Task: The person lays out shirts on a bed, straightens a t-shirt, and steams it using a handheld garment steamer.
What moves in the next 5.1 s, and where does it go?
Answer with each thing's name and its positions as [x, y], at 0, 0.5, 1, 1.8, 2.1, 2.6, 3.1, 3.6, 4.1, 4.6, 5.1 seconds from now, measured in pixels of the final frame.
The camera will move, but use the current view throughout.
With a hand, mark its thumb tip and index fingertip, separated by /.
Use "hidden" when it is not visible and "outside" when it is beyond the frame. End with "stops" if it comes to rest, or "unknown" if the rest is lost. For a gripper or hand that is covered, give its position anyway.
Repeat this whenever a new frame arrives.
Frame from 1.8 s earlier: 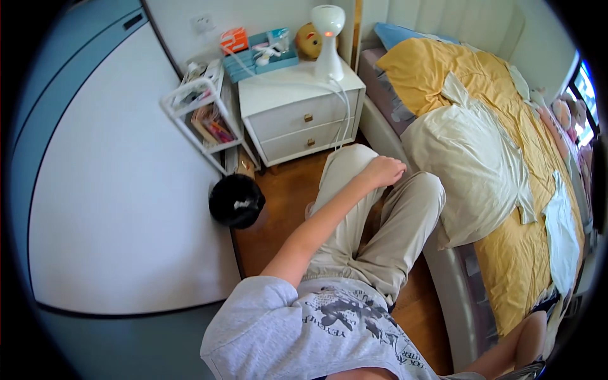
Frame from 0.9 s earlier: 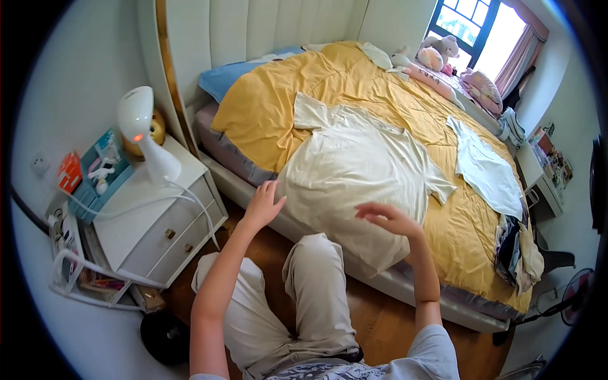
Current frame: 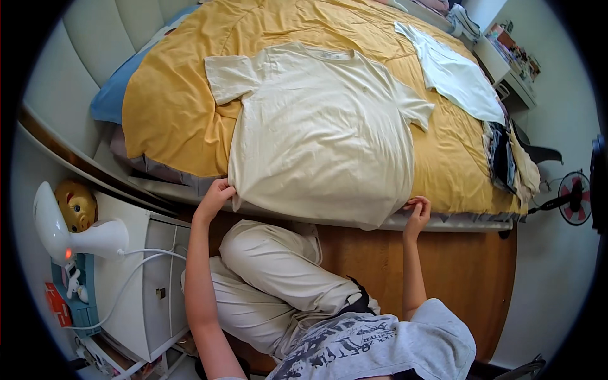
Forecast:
cream t-shirt: [321, 128] [325, 134] [318, 141] [317, 133] [314, 126] [311, 122] [313, 118] [316, 113] stops
left hand: [236, 190]/[243, 186] [231, 191]/[236, 178] [225, 201]/[228, 195] [219, 137]/[217, 136] [235, 107]/[226, 99] [227, 78]/[228, 79] [233, 75]/[222, 69] [238, 85]/[228, 79] [227, 87]/[220, 84] [225, 87]/[225, 89] [210, 87]/[210, 93]
right hand: [418, 199]/[414, 196] [388, 221]/[389, 209] [381, 232]/[381, 222] [373, 233]/[371, 233] [354, 202]/[343, 201] [225, 61]/[223, 51] [231, 32]/[233, 35] [231, 39]/[231, 40] [226, 39]/[227, 39] [226, 37]/[227, 37] [222, 50]/[224, 49]

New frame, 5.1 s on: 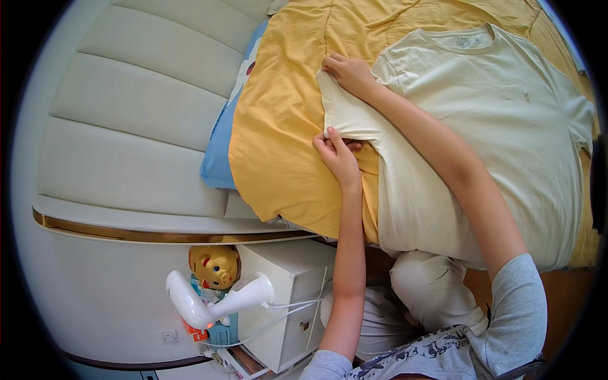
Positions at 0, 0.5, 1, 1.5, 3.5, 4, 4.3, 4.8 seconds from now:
cream t-shirt: [475, 142] [478, 139] [477, 137] [474, 134] [485, 173] [472, 191] stops
left hand: [331, 129]/[335, 133] [348, 133]/[334, 129] [340, 139]/[323, 134] [314, 89]/[308, 86] [391, 198]/[391, 200] [385, 245]/[387, 239] [412, 276]/[410, 270] [420, 286]/[411, 275]
right hand: [327, 69]/[327, 67] [325, 73]/[325, 70] [350, 54]/[349, 49] [389, 48]/[386, 47] [573, 218]/[573, 216] [398, 264]/[396, 242] [250, 292]/[234, 272] [231, 298]/[220, 276]

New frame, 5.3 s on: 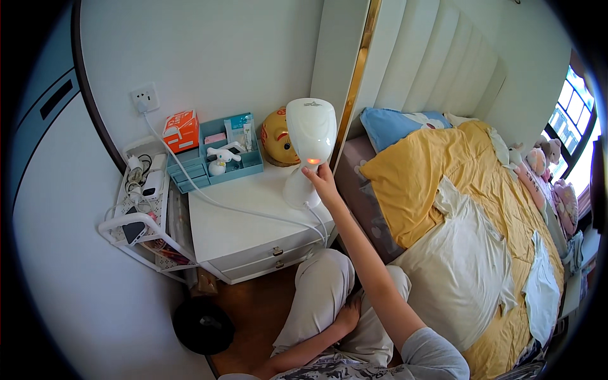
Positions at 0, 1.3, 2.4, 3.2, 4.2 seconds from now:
white handheld garment steamer: [309, 158] [316, 162] [319, 170] stops
right hand: [303, 169]/[310, 149] [298, 180]/[303, 171] [296, 194]/[304, 172] [297, 191]/[306, 170] [299, 190]/[302, 177]

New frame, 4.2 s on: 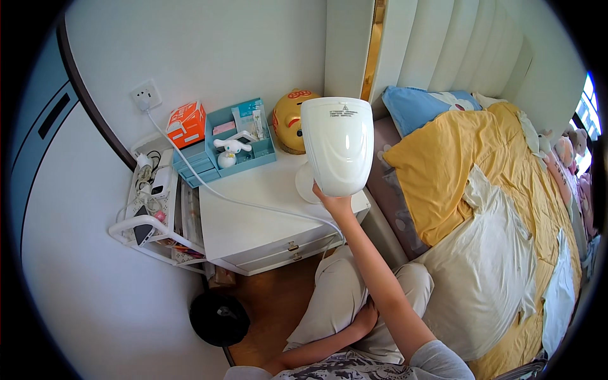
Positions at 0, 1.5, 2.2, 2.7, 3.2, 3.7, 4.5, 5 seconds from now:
white handheld garment steamer: [334, 159] [337, 165] [337, 166] [337, 166] [338, 167] [337, 167] [393, 172] [532, 242]
left hand: [377, 308]/[375, 297] [376, 308]/[375, 304] [377, 307]/[376, 298] [377, 308]/[375, 299] [377, 308]/[375, 299] [378, 308]/[375, 299] [372, 303]/[374, 291] [362, 308]/[365, 292]
right hand: [315, 181]/[318, 168] [315, 186]/[320, 166] [315, 186]/[319, 168] [315, 186]/[320, 167] [316, 186]/[318, 169] [314, 188]/[320, 167] [374, 181]/[380, 176] [521, 244]/[527, 243]

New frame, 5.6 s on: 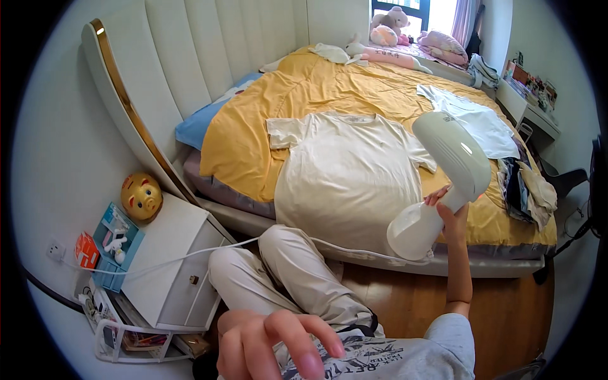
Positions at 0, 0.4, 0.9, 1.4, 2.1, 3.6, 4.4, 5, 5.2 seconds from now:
white handheld garment steamer: [447, 190] [460, 165] [496, 104] [466, 136] [359, 149] [344, 118] [340, 168] [333, 151] [332, 164]
left hand: outside [240, 334]/[265, 339] [242, 241]/[243, 240] [271, 251]/[270, 246] [286, 201]/[280, 206] [282, 206]/[276, 211] [285, 196]/[282, 200] stops
right hand: [438, 203]/[443, 192] [454, 173]/[456, 162] [515, 84]/[514, 72] [463, 123]/[462, 128] [352, 137]/[356, 140] [335, 103]/[340, 107] [331, 149]/[338, 153] [325, 128]/[331, 131] [332, 142]/[333, 143]

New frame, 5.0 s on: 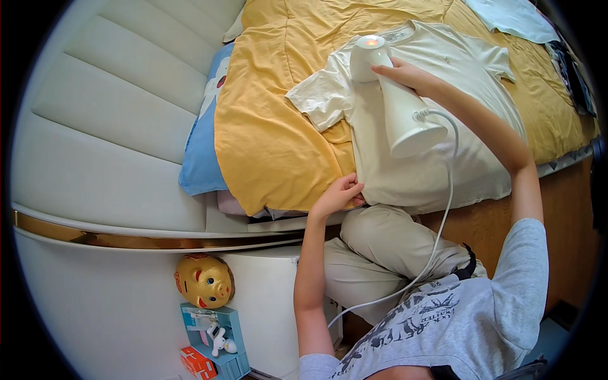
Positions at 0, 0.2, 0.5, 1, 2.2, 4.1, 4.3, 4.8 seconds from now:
cream t-shirt: [427, 119] [421, 111] [397, 102] [386, 115] [383, 111] [416, 95] [416, 103] [416, 96]
white handheld garment steamer: [397, 95] [420, 121] [435, 146] [417, 115] [380, 68] [379, 49] [378, 50] [364, 73]
left hand: [362, 184]/[365, 186] [361, 186]/[365, 188] [363, 188]/[364, 194] [367, 194]/[361, 199] [367, 191]/[363, 200] [290, 98]/[282, 96] [292, 102]/[285, 105] [281, 106]/[285, 114]
right hand: [374, 70]/[376, 68] [409, 92]/[400, 88] [438, 130]/[427, 122] [418, 101]/[413, 102] [366, 42]/[370, 58] [365, 25]/[364, 35] [362, 28]/[361, 38] [347, 51]/[344, 60]

